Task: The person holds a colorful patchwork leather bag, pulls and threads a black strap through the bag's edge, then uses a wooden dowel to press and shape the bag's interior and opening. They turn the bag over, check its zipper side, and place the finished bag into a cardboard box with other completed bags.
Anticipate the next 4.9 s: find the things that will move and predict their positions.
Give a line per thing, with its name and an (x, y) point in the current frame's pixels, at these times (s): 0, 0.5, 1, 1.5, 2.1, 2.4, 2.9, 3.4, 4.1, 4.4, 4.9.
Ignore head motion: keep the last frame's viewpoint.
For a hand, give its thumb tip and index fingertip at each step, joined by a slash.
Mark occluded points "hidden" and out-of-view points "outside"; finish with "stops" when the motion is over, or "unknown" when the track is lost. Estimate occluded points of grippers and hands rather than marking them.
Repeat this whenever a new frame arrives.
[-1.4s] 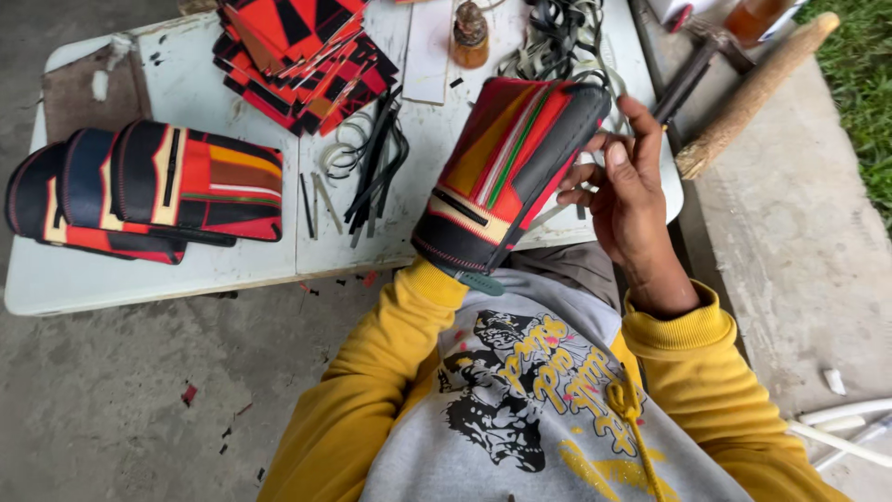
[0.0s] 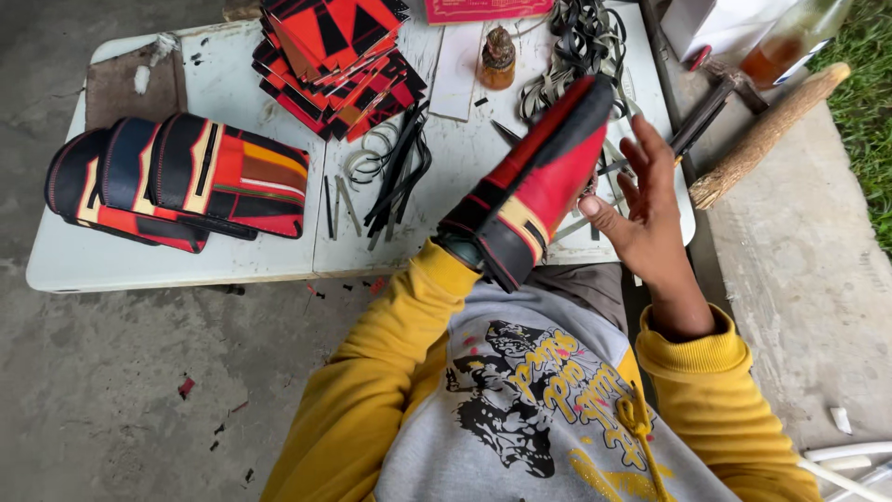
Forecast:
patchwork leather zipper pouch with yellow panel: (530, 181) (555, 187) (565, 189) (585, 207) (548, 145) (543, 143) (542, 143) (505, 138) (280, 172) (270, 171) (266, 167)
bundle of black leather strips: (397, 170) (397, 170) (397, 170) (397, 170) (397, 170) (397, 170) (444, 160) (442, 148) stops
short leather strip offcuts: (339, 206) (339, 206) (339, 206) (339, 206) (336, 193) hidden hidden hidden (388, 188) stops
coiled pale leather strips: (368, 156) (368, 156) (368, 156) (368, 156) (368, 156) (373, 154) (398, 146) stops
left hand: (590, 166)/(606, 120) (603, 189)/(631, 130) (603, 142)/(640, 127) (522, 167)/(547, 176) (364, 198)/(337, 174) (383, 188)/(349, 158) (440, 178)/(403, 150) (437, 155)/(396, 116) (269, 177)/(204, 164) (240, 164)/(163, 151) (495, 4)/outside
right hand: (590, 202)/(643, 130) (648, 156)/(662, 114) (575, 187)/(670, 118) (634, 188)/(651, 171) (615, 133)/(599, 125) (615, 127)/(593, 118) (619, 126)/(594, 117) (576, 135)/(563, 121) (539, 158)/(544, 137) (555, 165)/(561, 139) (615, 154)/(624, 127)

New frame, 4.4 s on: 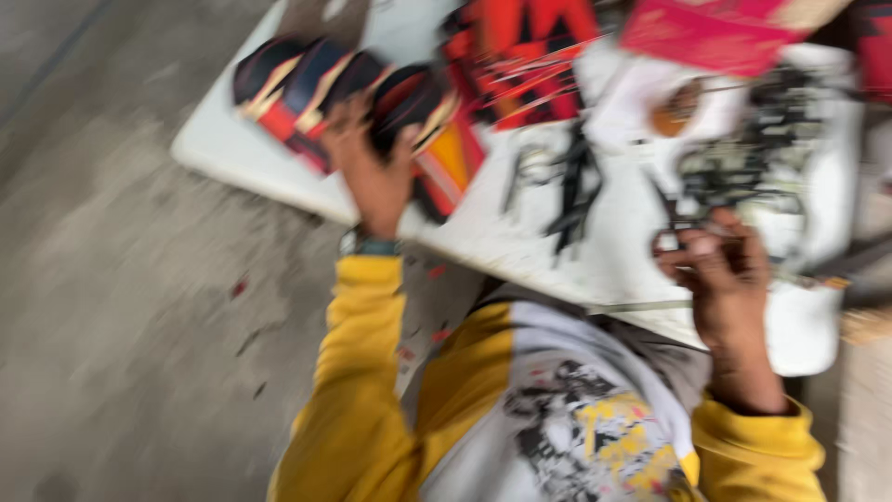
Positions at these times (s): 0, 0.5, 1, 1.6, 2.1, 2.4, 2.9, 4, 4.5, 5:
flat red and black patchwork bag: hidden outside outside outside outside outside (801, 237) (774, 234) (592, 266) (591, 304)
long gray leather strap: (634, 307) (634, 307) (634, 307) (634, 307) (634, 307) (634, 307) (634, 307) (634, 307) (636, 315) (662, 377)
left hand: (415, 125)/(363, 91) (723, 67)/(745, 7) outside outside outside outside (688, 206)/(701, 180) (736, 173)/(728, 143) (555, 197)/(544, 165) (536, 239)/(544, 212)
right hand: (704, 242)/(720, 218) (769, 255)/(789, 231) (819, 56)/(801, 59) outside outside outside (776, 347)/(801, 293) (790, 321)/(828, 282) (667, 330)/(672, 313) (666, 304)/(682, 284)

